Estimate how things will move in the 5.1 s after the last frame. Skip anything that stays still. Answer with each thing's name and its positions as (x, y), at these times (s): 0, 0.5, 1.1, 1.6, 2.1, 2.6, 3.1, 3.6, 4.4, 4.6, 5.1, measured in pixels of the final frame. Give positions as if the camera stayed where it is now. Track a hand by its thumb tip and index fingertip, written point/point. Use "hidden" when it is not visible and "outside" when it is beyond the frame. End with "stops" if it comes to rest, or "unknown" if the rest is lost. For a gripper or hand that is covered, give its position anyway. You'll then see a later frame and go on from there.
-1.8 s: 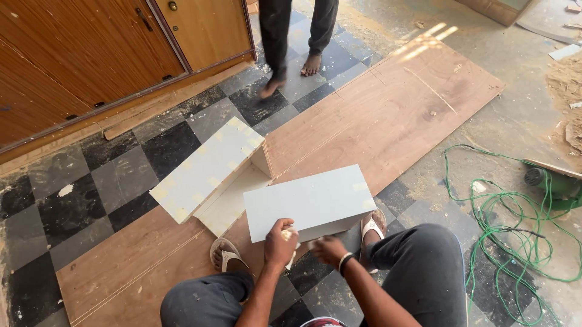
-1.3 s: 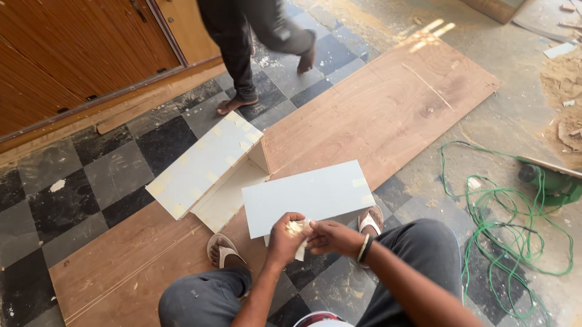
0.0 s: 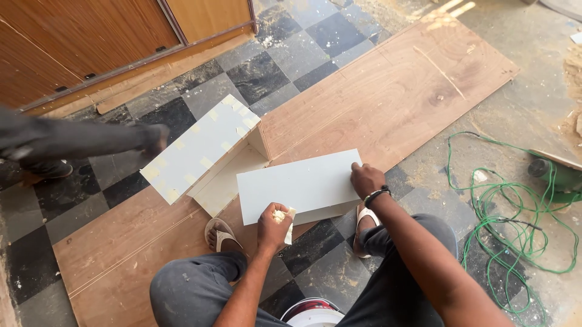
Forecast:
crumpled wad of masking tape: (284, 218) (280, 218) (280, 216) (281, 221) (284, 220) (295, 219) (292, 231) stops
left hand: (290, 215)/(285, 213) (287, 213)/(283, 211) (287, 212)/(283, 209) (289, 215)/(285, 212) (289, 215)/(286, 213) (302, 217)/(300, 204) (302, 229)/(297, 225) stops
right hand: (352, 173)/(356, 171) (357, 168)/(357, 169) (366, 163)/(369, 165) (364, 173)/(364, 186) (369, 175)/(367, 181) (345, 182)/(342, 181) (315, 219)/(316, 222) (358, 197)/(366, 170) (364, 184)/(362, 173) (363, 187)/(365, 182) (358, 191)/(362, 191)

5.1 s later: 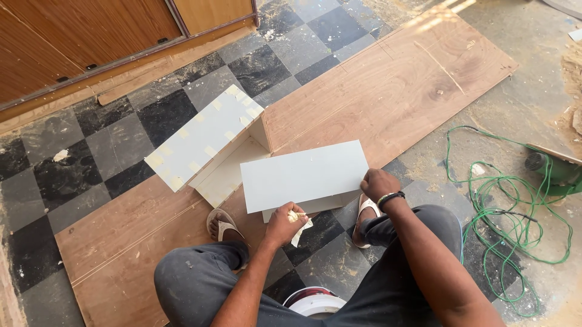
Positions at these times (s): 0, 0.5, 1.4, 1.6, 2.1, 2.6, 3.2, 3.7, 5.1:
crumpled wad of masking tape: (298, 221) (296, 219) (291, 214) (290, 213) (301, 210) (291, 214) (291, 210) (301, 214) (279, 210)
left hand: (307, 218)/(300, 217) (305, 216)/(298, 215) (300, 209)/(295, 209) (300, 204)/(294, 206) (296, 192)/(303, 199) (280, 196)/(294, 199) (301, 207)/(302, 200) (304, 208)/(309, 209) (267, 191)/(278, 204)
right hand: (363, 182)/(367, 183) (377, 168)/(383, 171) (386, 172)/(385, 177) (406, 170)/(403, 172) (327, 195)/(327, 192) (295, 239)/(296, 208) (297, 221)/(294, 201) (314, 196)/(308, 201) (319, 178)/(320, 169)

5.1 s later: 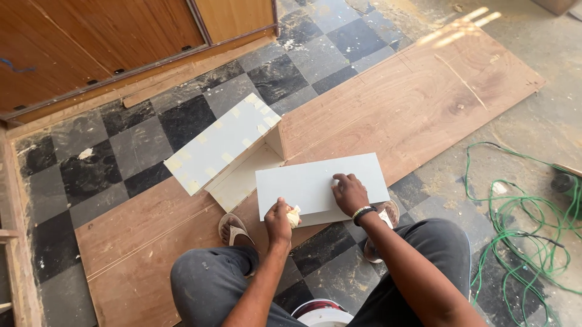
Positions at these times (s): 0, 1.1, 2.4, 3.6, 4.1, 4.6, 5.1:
plain white laminated drawer box: (321, 188) (321, 188) (321, 188) (321, 188) (327, 188) (331, 187) (337, 182)
crumpled wad of masking tape: (293, 216) (291, 206) (310, 225) (294, 216) (259, 214) (264, 214) (291, 226)
left hand: (281, 197)/(292, 211) (295, 202)/(286, 201) (309, 214)/(312, 214) (301, 211)/(304, 206) (249, 197)/(260, 207) (276, 209)/(269, 205) (306, 224)/(296, 210)
right hand: (334, 187)/(335, 178) (328, 176)/(330, 171) (324, 185)/(328, 175) (313, 210)/(306, 203) (380, 173)/(391, 173) (370, 167)/(382, 174) (377, 153)/(391, 147)

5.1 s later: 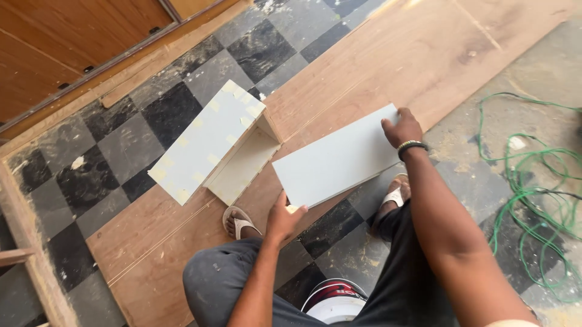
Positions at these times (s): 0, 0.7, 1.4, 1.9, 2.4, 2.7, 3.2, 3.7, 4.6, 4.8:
plain white laminated drawer box: (338, 158) (348, 158) (378, 89) stops
white drawer box with masking tape strips: (217, 147) (217, 147) (217, 147) (217, 147) (217, 147) (231, 136) (261, 147) (252, 175) (247, 166) (247, 166)
crumpled wad of masking tape: (291, 209) (290, 207) (286, 215) (291, 214) (242, 194) (215, 189) (288, 215) (273, 217) (240, 221) (239, 226)
left hand: (306, 206)/(295, 192) (303, 205)/(293, 190) (299, 216)/(289, 202) (304, 214)/(294, 202) (230, 179)/(235, 189) (199, 172)/(205, 173) (276, 200)/(277, 196) (231, 212)/(219, 211) (250, 223)/(234, 212) (248, 227)/(235, 228)
right hand: (382, 122)/(399, 114) (328, 244)/(327, 240) (331, 238)/(331, 232) (328, 239)/(330, 234) (329, 251)/(328, 240) (331, 249)/(330, 237) (323, 252)/(321, 238) (332, 259)/(331, 244) (312, 269)/(308, 253) (313, 268)/(310, 252)

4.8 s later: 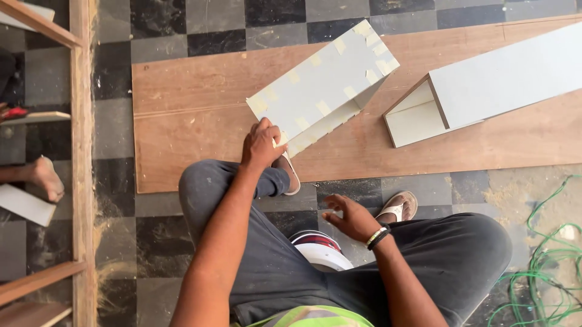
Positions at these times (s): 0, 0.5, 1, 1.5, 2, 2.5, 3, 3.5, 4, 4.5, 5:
crumpled wad of masking tape: (278, 141) (283, 154) (286, 166) (290, 176) (314, 192) (327, 186) (331, 182) (368, 185) (362, 188) stops
left hand: (285, 147)/(275, 141) (286, 129)/(283, 127) (281, 130)/(279, 130) (297, 160)/(295, 157) (328, 185)/(328, 183) (338, 170)/(340, 167) (314, 155)/(326, 161) (289, 153)/(281, 126) (288, 146)/(280, 133) stops
right hand: (323, 216)/(326, 202) (324, 222)/(329, 209) (323, 222)/(328, 208) (323, 220)/(328, 207) (331, 203)/(341, 189) (377, 175)/(374, 178) (320, 198)/(340, 172) (373, 184)/(376, 177) (356, 186)/(361, 172) stops

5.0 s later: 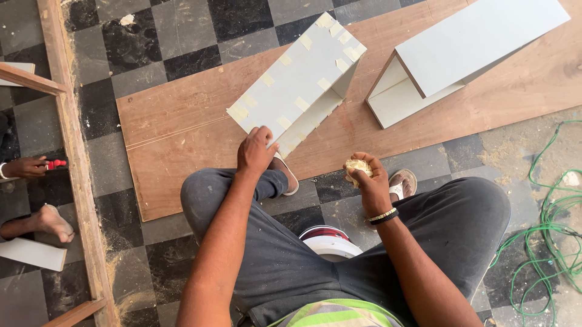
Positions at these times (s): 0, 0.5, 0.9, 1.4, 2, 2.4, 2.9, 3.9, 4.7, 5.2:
white drawer box with masking tape strips: (298, 84) (298, 84) (298, 84) (298, 84) (298, 84) (298, 84) (298, 84) (298, 84) (286, 106) (285, 110)
crumpled wad of masking tape: (357, 170) (358, 169) (359, 170) (356, 170) (355, 173) (351, 177) (337, 183) (347, 180) (342, 200) (336, 202)
left hand: (278, 145)/(269, 138) (273, 133)/(267, 132) (264, 135)/(260, 135) (279, 139)/(261, 148) (258, 142)/(251, 150) (300, 167)/(289, 167) (327, 173)/(317, 170) (286, 128)/(299, 145) (249, 139)/(256, 147) (264, 150)/(250, 138)
right hand: (352, 169)/(355, 155) (352, 169)/(354, 155) (353, 169)/(356, 155) (350, 170)/(353, 157) (350, 171)/(352, 158) (347, 177)/(348, 164) (332, 183)/(331, 173) (350, 161)/(342, 163) (334, 198)/(328, 195) (329, 194)/(326, 197)

